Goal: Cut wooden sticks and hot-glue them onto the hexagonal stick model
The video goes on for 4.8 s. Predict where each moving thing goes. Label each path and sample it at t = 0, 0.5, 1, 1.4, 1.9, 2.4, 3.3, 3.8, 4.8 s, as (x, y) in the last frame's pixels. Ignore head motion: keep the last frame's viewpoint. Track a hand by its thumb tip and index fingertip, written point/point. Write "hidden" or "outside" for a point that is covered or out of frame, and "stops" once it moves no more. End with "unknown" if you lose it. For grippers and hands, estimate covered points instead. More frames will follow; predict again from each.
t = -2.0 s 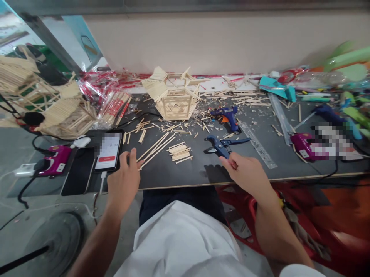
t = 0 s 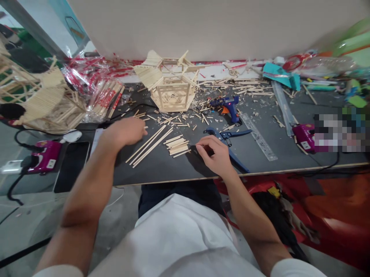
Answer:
long wooden stick: (145, 144) (150, 128) (191, 98) (187, 103) (182, 108) (180, 108) (179, 108) (182, 110) (176, 107)
short wooden stick piece: hidden hidden (174, 118) (176, 120) (174, 121) (175, 125) (175, 125) (177, 131) (175, 128)
left hand: (145, 133)/(139, 134) (151, 130)/(149, 132) (187, 117)/(186, 117) (178, 119)/(180, 124) (176, 123)/(178, 123) (178, 128)/(175, 131) (179, 127)/(176, 131) (187, 130)/(185, 132) (183, 126)/(179, 128)
right hand: (198, 145)/(197, 148) (198, 144)/(196, 147) (181, 101)/(183, 111) (178, 109)/(183, 116) (175, 115)/(182, 121) (175, 122)/(180, 126) (174, 122)/(179, 124) (173, 122)/(182, 122) (228, 154)/(228, 133)

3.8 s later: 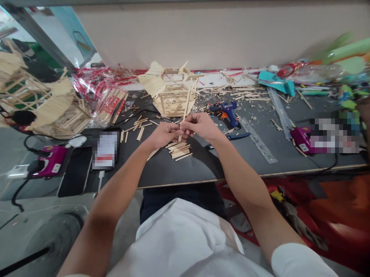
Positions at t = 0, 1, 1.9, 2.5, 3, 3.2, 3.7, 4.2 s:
blue cutting pliers: (230, 138) (224, 145) (204, 139) (195, 136) (195, 138) stops
long wooden stick: (185, 115) (180, 112) (183, 117) (188, 121) (189, 122) stops
short wooden stick piece: (179, 135) (177, 133) (174, 136) (175, 141) stops
left hand: (189, 134)/(187, 136) (184, 131)/(181, 133) (185, 134)/(180, 137) (185, 144)/(179, 145) stops
right hand: (176, 126)/(184, 127) (229, 158)/(228, 137) (209, 145)/(209, 150) (198, 142)/(200, 149) (198, 143)/(200, 150) (196, 140)/(204, 151) (195, 140)/(208, 152) (195, 141)/(204, 151)

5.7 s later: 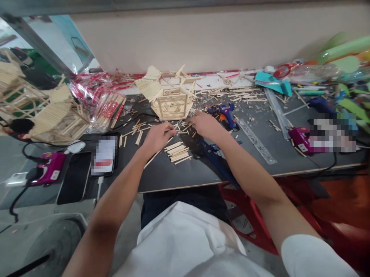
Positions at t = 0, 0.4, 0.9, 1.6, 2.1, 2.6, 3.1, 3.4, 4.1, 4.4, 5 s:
blue cutting pliers: (216, 156) (216, 156) (216, 156) (216, 156) (216, 156) (216, 156) (216, 156) (216, 156) (215, 158) (215, 154) (196, 141)
long wooden stick: hidden (183, 124) (188, 119) (178, 128) (179, 129) (179, 129) (184, 125) (183, 125) (179, 129) (179, 129) (183, 132)
short wooden stick piece: hidden hidden (177, 128) (176, 134) (176, 135) (176, 135) (178, 137) (177, 138) (174, 140) (174, 139) (175, 144)
left hand: (176, 131)/(175, 131) (177, 130)/(178, 130) (179, 132)/(178, 131) (178, 138)/(176, 138) (181, 137)/(176, 140) (180, 138)/(175, 141) (187, 133)/(186, 137) (185, 134)/(184, 138) (182, 134)/(182, 137) (183, 134)/(182, 137) (186, 142)/(182, 146)

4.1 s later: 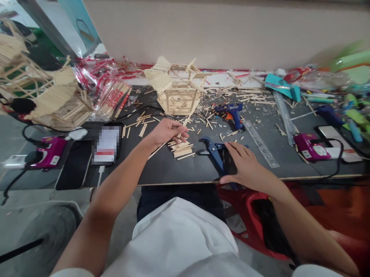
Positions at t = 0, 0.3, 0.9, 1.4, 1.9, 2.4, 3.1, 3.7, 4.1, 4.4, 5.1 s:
blue cutting pliers: (219, 156) (219, 152) (203, 137) (199, 136) (196, 134) (213, 140) (222, 147) (227, 140) stops
long wooden stick: (157, 150) (157, 150) (157, 150) (157, 150) (157, 150) (157, 150) (158, 150) (156, 156) (172, 131) (182, 115) (187, 109)
left hand: (187, 130)/(187, 132) (188, 130)/(186, 133) (191, 138)/(186, 142) (189, 139)/(184, 143) (191, 140)/(183, 143) (179, 129)/(175, 137) (172, 128)/(169, 135) (165, 142)/(159, 145) (177, 125)/(170, 127) (176, 106)/(173, 115) (177, 130)/(178, 131)
right hand: (217, 175)/(224, 144) (227, 160)/(223, 151) (204, 145)/(205, 149) (202, 137)/(208, 153) (202, 140)/(207, 153) (214, 145)/(221, 147) (221, 154)/(236, 142) (204, 147)/(205, 140) (175, 132)/(176, 129) (175, 121)/(178, 125) (178, 116)/(178, 120)

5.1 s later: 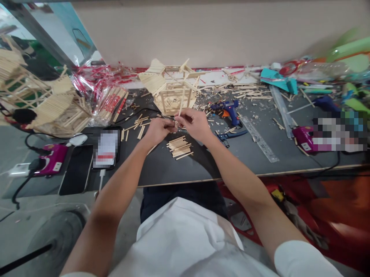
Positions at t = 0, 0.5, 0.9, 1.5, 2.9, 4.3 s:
blue cutting pliers: (224, 138) (224, 138) (224, 138) (224, 138) (201, 141) (192, 141)
long wooden stick: (180, 109) (176, 109) (176, 107) (182, 115) (185, 124) (187, 125)
left hand: (175, 130)/(176, 131) (174, 130)/(172, 133) (177, 129)/(175, 132) (186, 134)/(181, 137) (183, 144)/(178, 146) (182, 146)/(178, 148)
right hand: (174, 117)/(174, 121) (170, 125)/(174, 125) (169, 124)/(176, 125) (198, 128)/(198, 125) (202, 147)/(211, 156) (196, 148)/(204, 153)

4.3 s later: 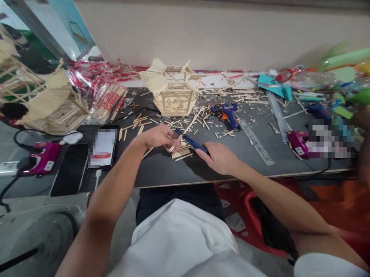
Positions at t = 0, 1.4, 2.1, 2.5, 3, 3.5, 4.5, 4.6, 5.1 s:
blue cutting pliers: (193, 142) (220, 151) (218, 154) stops
long wooden stick: (188, 126) hidden (212, 114) (210, 110) (204, 105) (185, 115) (179, 122) stops
short wooden stick piece: hidden hidden hidden hidden (166, 114) (173, 125) (176, 129) stops
left hand: (183, 147)/(178, 149) (176, 137)/(174, 138) (174, 127)/(175, 130) (181, 126)/(181, 127) (176, 119)/(171, 116) (176, 129)/(176, 129) (178, 135)/(176, 133) stops
right hand: (195, 150)/(203, 155) (219, 161)/(230, 146) (220, 119)/(220, 119) (219, 116)/(220, 116) (197, 104)/(206, 104) (178, 111)/(187, 112) (176, 126)/(178, 125) (176, 127)/(178, 127) (177, 131)/(179, 131)

